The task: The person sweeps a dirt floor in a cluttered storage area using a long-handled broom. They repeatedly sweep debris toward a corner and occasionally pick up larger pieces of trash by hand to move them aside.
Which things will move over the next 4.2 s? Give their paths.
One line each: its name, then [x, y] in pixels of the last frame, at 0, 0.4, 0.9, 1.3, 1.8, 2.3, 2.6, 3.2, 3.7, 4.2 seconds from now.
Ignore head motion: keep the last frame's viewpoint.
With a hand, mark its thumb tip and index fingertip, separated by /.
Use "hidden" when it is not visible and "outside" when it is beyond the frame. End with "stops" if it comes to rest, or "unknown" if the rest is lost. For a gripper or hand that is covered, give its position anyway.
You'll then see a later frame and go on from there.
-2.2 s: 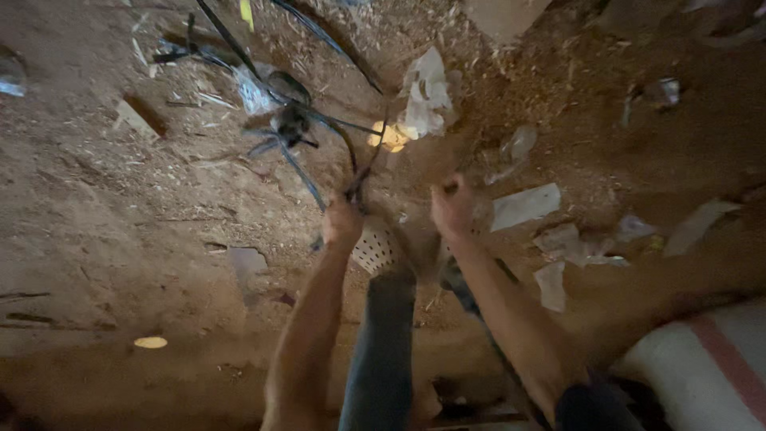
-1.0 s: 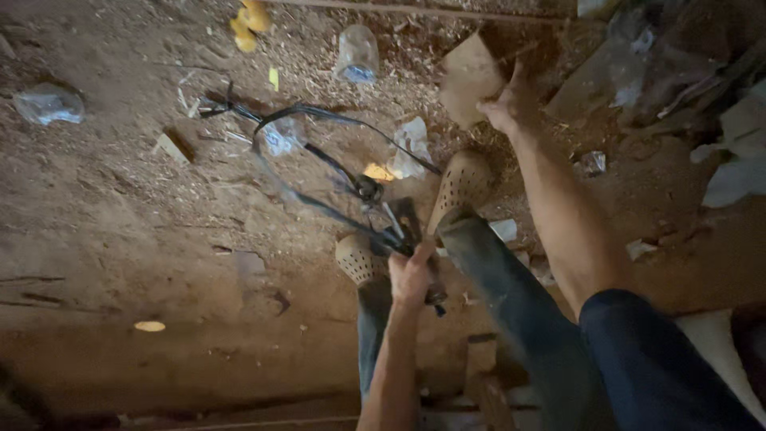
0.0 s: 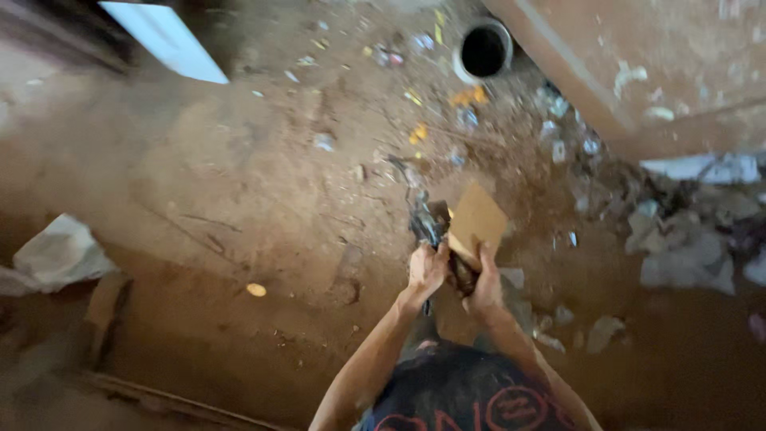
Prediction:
tangled black strap: [420, 215] [350, 211] [281, 218] [265, 192] [163, 145] [183, 162] stops
square wooden block: [476, 221] [520, 216] [440, 202] [293, 187] [154, 131] [137, 134] [116, 141] [215, 243] [342, 368] [381, 370]
dark metal hand tool: [460, 273] [502, 253] [434, 236] [301, 225] [181, 174] hidden hidden hidden hidden hidden
left hand: [444, 239]/[436, 248] [311, 275]/[284, 282] [271, 320]/[265, 332] [58, 290]/[58, 309] outside [194, 233]/[200, 243] [270, 259]/[278, 266] [271, 269]/[281, 268] [370, 353]/[370, 346] [426, 337]/[428, 331]
right hand: [486, 241]/[456, 248] [528, 228]/[498, 244] [446, 206]/[433, 230] [297, 194]/[297, 219] [159, 133]/[176, 163] [137, 143]/[166, 151] [124, 152]/[146, 144] [207, 246]/[215, 231] [327, 363]/[328, 355] [365, 370]/[365, 368]

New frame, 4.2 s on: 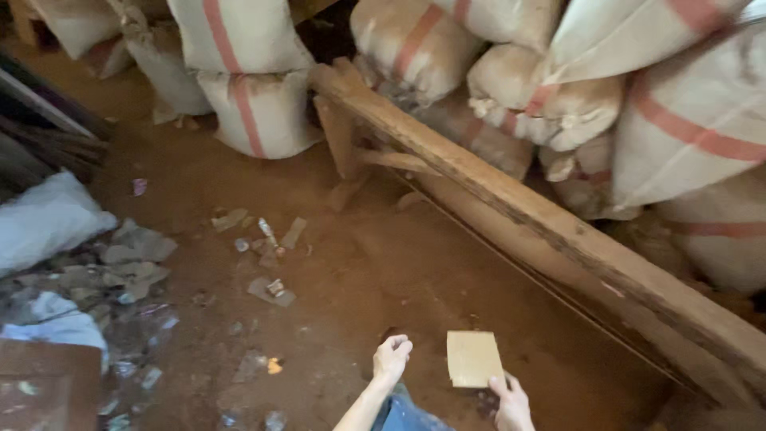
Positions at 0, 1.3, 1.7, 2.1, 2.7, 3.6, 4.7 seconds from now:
broom with light blue handle: hidden hidden hidden hidden [69, 352] [69, 352] [38, 418]
left hand: [406, 344]/[404, 339] [350, 272]/[347, 273] [356, 341]/[354, 348] [325, 288]/[327, 293] [248, 215]/[250, 223] [171, 256]/[174, 262] [138, 305]/[149, 307]
right hand: [488, 375]/[492, 366] [319, 240]/[327, 239] [387, 254]/[390, 258] [346, 245]/[348, 248] [262, 148]/[261, 149] [137, 253]/[138, 255] outside

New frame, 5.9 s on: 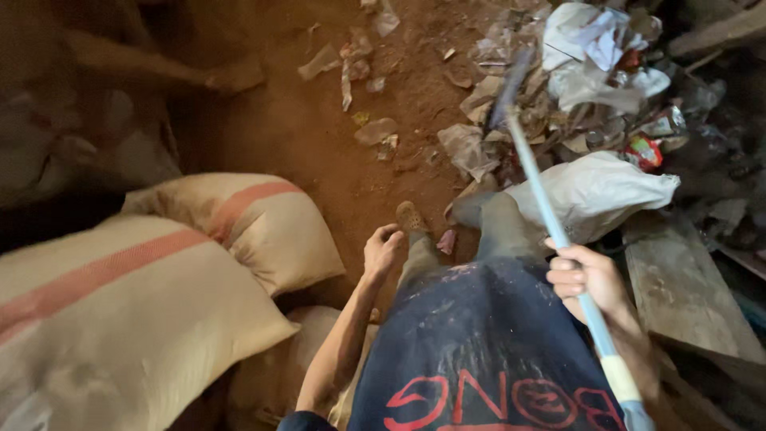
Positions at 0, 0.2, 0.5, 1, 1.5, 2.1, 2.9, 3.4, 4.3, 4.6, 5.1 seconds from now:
broom with light blue handle: [553, 221] [509, 189] [485, 197] [460, 191] [565, 173] [472, 148] [443, 110] [474, 159] [557, 143] [509, 61] [610, 29]
left hand: [397, 229]/[392, 223] [394, 218]/[390, 214] [399, 219]/[396, 216] [379, 219]/[377, 216] [383, 215]/[382, 212] [375, 209]/[375, 206] [338, 141]/[339, 137] [370, 153]/[373, 147] [411, 146]/[408, 124] [529, 169]/[581, 138] outside
right hand: [562, 247]/[549, 242] [519, 218]/[515, 205] [485, 214]/[477, 198] [463, 194]/[460, 191] [546, 201]/[547, 183] [472, 152]/[469, 158] [440, 116]/[442, 122] [456, 182]/[465, 174] [522, 173]/[547, 166] [515, 87]/[521, 83] [567, 7]/[583, 11]

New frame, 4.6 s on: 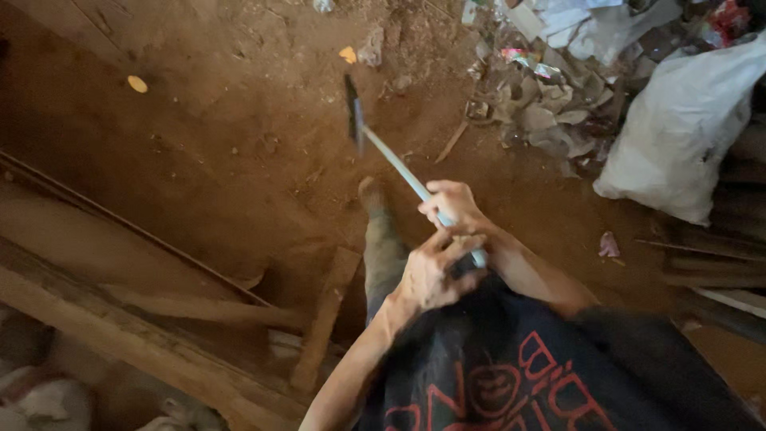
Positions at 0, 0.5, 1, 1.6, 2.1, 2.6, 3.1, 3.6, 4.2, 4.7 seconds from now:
broom with light blue handle: [409, 177] [426, 70] [366, 50] [456, 100] [545, 182] [395, 105] [504, 167] [381, 143] [391, 183] [435, 156]
left hand: [478, 274]/[481, 235] [382, 178]/[387, 160] [374, 124]/[368, 115] [380, 133]/[374, 112] [530, 171]/[531, 176] [350, 121]/[358, 131] [464, 174]/[463, 162] [352, 153]/[347, 154] [344, 193]/[344, 188] [363, 214]/[358, 217]
right hand: [424, 206]/[425, 198] [402, 142]/[412, 131] [363, 102]/[384, 91] [436, 124]/[439, 125] [525, 192]/[525, 195] [369, 134]/[366, 139] [491, 195]/[490, 196] [363, 172]/[359, 176] [391, 196]/[390, 199] [400, 187]/[404, 186]

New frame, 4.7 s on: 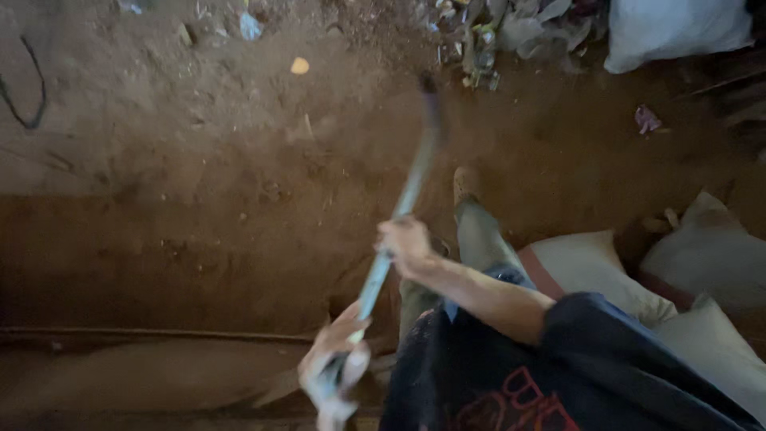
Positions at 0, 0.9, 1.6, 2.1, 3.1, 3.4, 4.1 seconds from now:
broom with light blue handle: [403, 210] [289, 137] [413, 167] [251, 223] [231, 193] [219, 156] [226, 151]
bunch of plastic and paper scraps: hidden hidden [393, 97] [393, 97] [393, 97] [376, 91] [336, 75]
left hand: [362, 350]/[359, 344] [221, 241]/[240, 240] [369, 196]/[370, 189] [224, 301]/[238, 301] [340, 167]/[334, 173] [327, 133]/[324, 137] [318, 132]/[318, 129]
right hand: [386, 233]/[390, 228] [287, 158]/[300, 153] [409, 159]/[413, 160] [263, 234]/[265, 238] [347, 124]/[347, 126] [351, 98]/[360, 84] [316, 72]/[300, 55]

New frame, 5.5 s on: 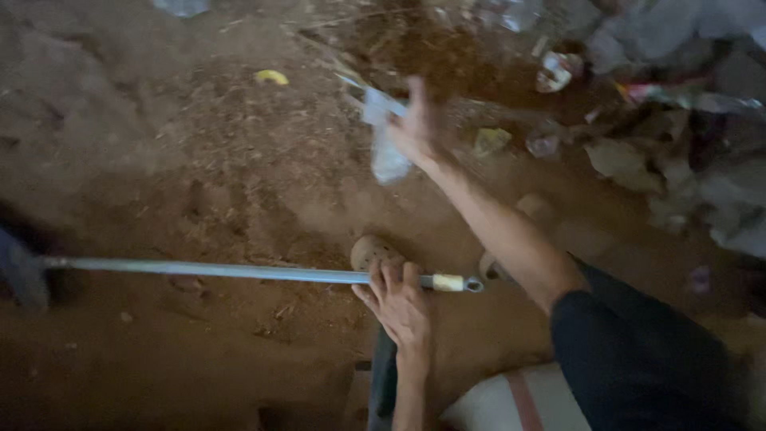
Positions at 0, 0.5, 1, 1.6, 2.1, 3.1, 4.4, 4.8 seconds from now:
broom with light blue handle: [233, 271] [265, 272] [291, 264] [299, 253] [303, 258] [314, 235] [311, 261] [306, 278]
bunch of plastic and paper scraps: [383, 134] [465, 179] [506, 143] [492, 98] [447, 48] [652, 146] [618, 123] [618, 123]
long thin wooden stick: hidden hidden hidden outside outside outside [547, 83] hidden
left hand: [415, 280]/[411, 273] [439, 280]/[429, 273] [472, 269]/[454, 265] [470, 256]/[455, 242] [464, 252]/[452, 237] [461, 244]/[450, 231] [474, 266]/[474, 249] [464, 275]/[463, 256]
right hand: [391, 115]/[411, 87] [478, 167]/[493, 149] [507, 131]/[541, 98] [499, 74]/[504, 42] [464, 57]/outside [626, 127]/[639, 104] [536, 126]/[541, 112] [601, 148]/[608, 134]

